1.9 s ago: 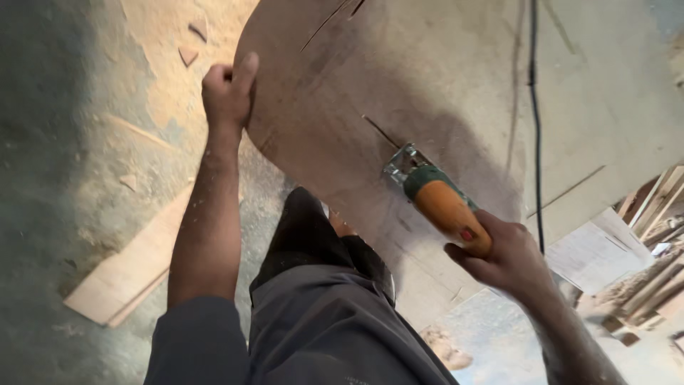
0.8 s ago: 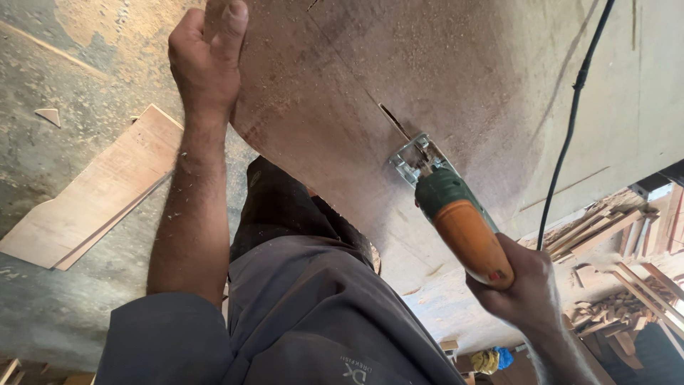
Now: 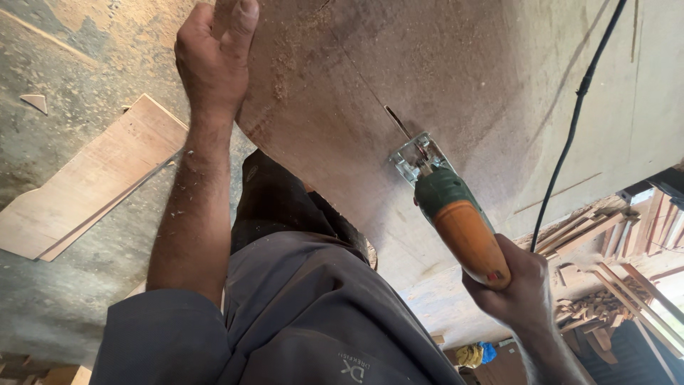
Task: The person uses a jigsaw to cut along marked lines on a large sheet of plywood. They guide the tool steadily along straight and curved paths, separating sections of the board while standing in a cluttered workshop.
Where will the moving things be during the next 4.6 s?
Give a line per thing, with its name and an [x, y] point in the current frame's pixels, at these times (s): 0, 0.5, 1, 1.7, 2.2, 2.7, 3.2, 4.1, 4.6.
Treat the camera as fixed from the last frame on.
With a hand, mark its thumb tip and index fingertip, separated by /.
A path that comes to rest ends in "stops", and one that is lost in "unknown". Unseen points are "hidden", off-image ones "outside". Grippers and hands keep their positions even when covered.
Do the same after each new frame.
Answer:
green and orange jigsaw: [450, 210] [448, 208] [448, 207] [449, 205] [449, 203] [450, 202] [451, 198] [452, 194] [463, 204]
large plywood sheet with cut slots: [486, 96] [487, 97] [488, 94] [488, 94] [489, 95] [491, 95] [490, 92] [492, 89] [500, 86]
left hand: [252, 12]/[230, 44] [250, 16]/[225, 49] [253, 18]/[226, 49] [257, 22]/[232, 50] [257, 24]/[234, 51] [261, 23]/[244, 48] [266, 20]/[247, 48] [268, 25]/[247, 55] [273, 21]/[253, 49]
right hand: [469, 266]/[474, 251] [467, 265]/[473, 250] [466, 262]/[475, 249] [465, 259]/[475, 248] [466, 258]/[478, 251] [467, 256]/[479, 245] [469, 253]/[479, 238] [468, 249]/[478, 235] [480, 266]/[487, 245]

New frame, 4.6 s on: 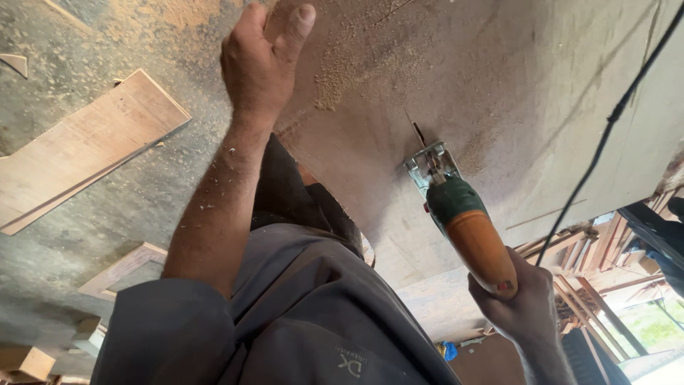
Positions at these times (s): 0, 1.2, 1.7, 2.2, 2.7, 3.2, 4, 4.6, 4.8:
green and orange jigsaw: [462, 217] [455, 210] [453, 207] [452, 204] [451, 204] [450, 202] [450, 197] [452, 194] [453, 192]
large plywood sheet with cut slots: [513, 112] [510, 112] [511, 110] [513, 109] [514, 107] [517, 106] [519, 101] [520, 98] [522, 96]
left hand: [305, 21]/[277, 43] [305, 31]/[288, 30] [306, 30]/[277, 51] [307, 31]/[278, 51] [305, 35]/[278, 55] [307, 38]/[276, 61] [311, 39]/[285, 61] [315, 39]/[293, 56] [315, 39]/[293, 56]
right hand: [473, 277]/[481, 257] [472, 273]/[476, 257] [472, 270]/[475, 256] [471, 267]/[472, 252] [467, 266]/[471, 250] [465, 261]/[470, 246] [466, 258]/[472, 243] [470, 254]/[475, 243] [468, 252]/[475, 240]

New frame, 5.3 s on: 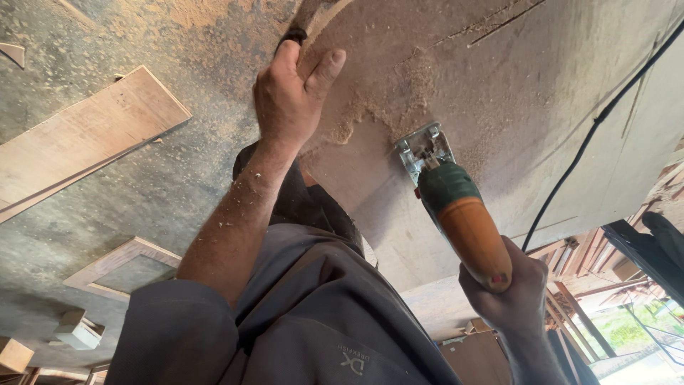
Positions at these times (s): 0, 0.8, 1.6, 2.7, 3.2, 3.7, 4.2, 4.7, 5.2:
green and orange jigsaw: [454, 205] [455, 202] [451, 200] [450, 196] [451, 194] [453, 189] [453, 188] [454, 182] [456, 190]
large plywood sheet with cut slots: [526, 124] [529, 120] [530, 119] [533, 113] [533, 111] [533, 108] [534, 109] [536, 102] [545, 112]
left hand: [334, 61]/[307, 74] [338, 63]/[310, 75] [335, 66]/[312, 80] [341, 69]/[312, 84] [341, 72]/[313, 81] [346, 72]/[316, 77] [344, 71]/[315, 78] [349, 70]/[318, 70] [350, 83]/[321, 87]
right hand: [466, 263]/[473, 250] [467, 260]/[474, 248] [463, 256]/[471, 248] [462, 252]/[474, 240] [463, 251]/[473, 235] [464, 247]/[475, 230] [464, 244]/[474, 229] [467, 240]/[477, 223] [469, 252]/[480, 232]

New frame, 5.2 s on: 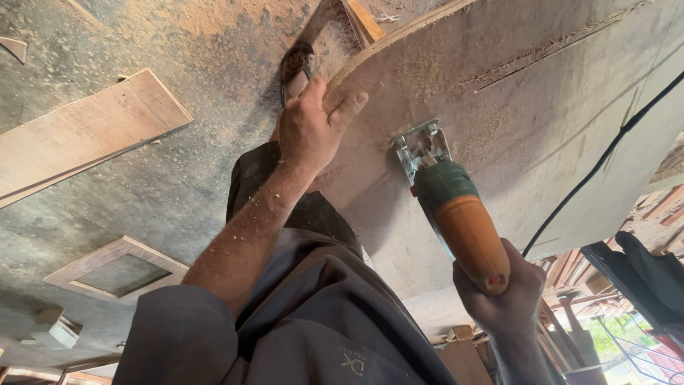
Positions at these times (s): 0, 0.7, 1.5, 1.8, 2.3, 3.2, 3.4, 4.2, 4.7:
green and orange jigsaw: [451, 205] [448, 204] [442, 201] [439, 199] [439, 196] [439, 190] [440, 188] [437, 182] [434, 176]
left hand: [358, 102]/[329, 103] [360, 105]/[326, 108] [367, 84]/[341, 84] [368, 87]/[337, 74] [369, 87]/[341, 81] [373, 90]/[345, 81] [375, 92]/[346, 83] stops
right hand: [461, 263]/[471, 245] [457, 260]/[467, 245] [451, 257]/[462, 243] [448, 256]/[459, 242] [448, 254]/[460, 240] [448, 249]/[460, 233] [449, 246]/[463, 231] [447, 240]/[459, 226] [444, 238]/[452, 225]

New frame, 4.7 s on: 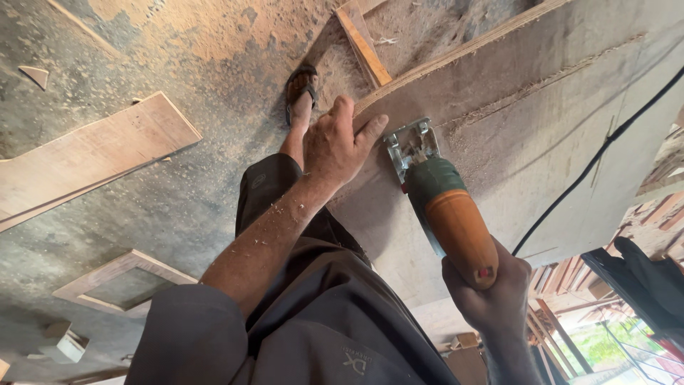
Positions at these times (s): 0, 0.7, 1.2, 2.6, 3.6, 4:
green and orange jigsaw: [439, 201] [440, 215] [479, 282] [142, 226] [96, 13] outside
large plywood sheet with cut slots: [532, 152] [512, 157] [573, 273] [529, 154] [511, 221] [515, 208]
left hand: [383, 120]/[355, 115] [361, 82]/[340, 77] [503, 36]/outside outside [280, 71]/[304, 86] [270, 13]/[291, 51]
right hand: [450, 261]/[457, 247] [444, 282]/[451, 263] [423, 341]/[441, 310] [93, 250]/[124, 247] outside outside

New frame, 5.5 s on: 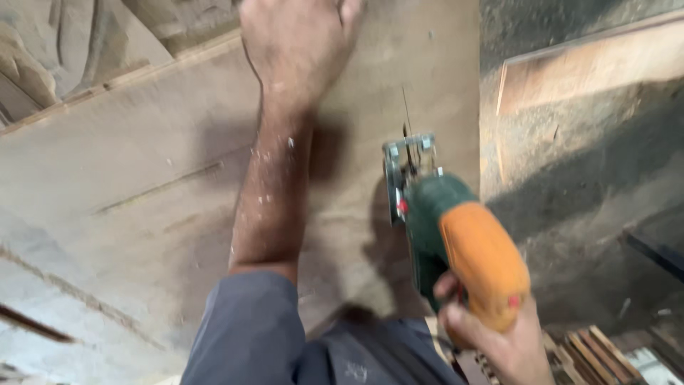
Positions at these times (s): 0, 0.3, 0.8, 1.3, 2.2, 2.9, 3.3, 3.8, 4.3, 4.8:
green and orange jigsaw: [454, 235] [467, 247] [479, 234] [494, 229] [502, 218] [512, 208] [516, 204] [521, 198] [525, 187] [531, 180]
large plywood sheet with cut slots: hidden [209, 232] [211, 235] [215, 235] [220, 237] [225, 239] [227, 240] [229, 240] [236, 241] [235, 241]
right hand: [454, 312]/[458, 283] [467, 321]/[478, 285] [483, 306]/[489, 275] [502, 299]/[506, 264] [514, 289]/[521, 241] [525, 285]/[530, 237] [532, 281]/[533, 237] [539, 279]/[538, 236] [549, 271]/[546, 211] [554, 265]/[554, 208]

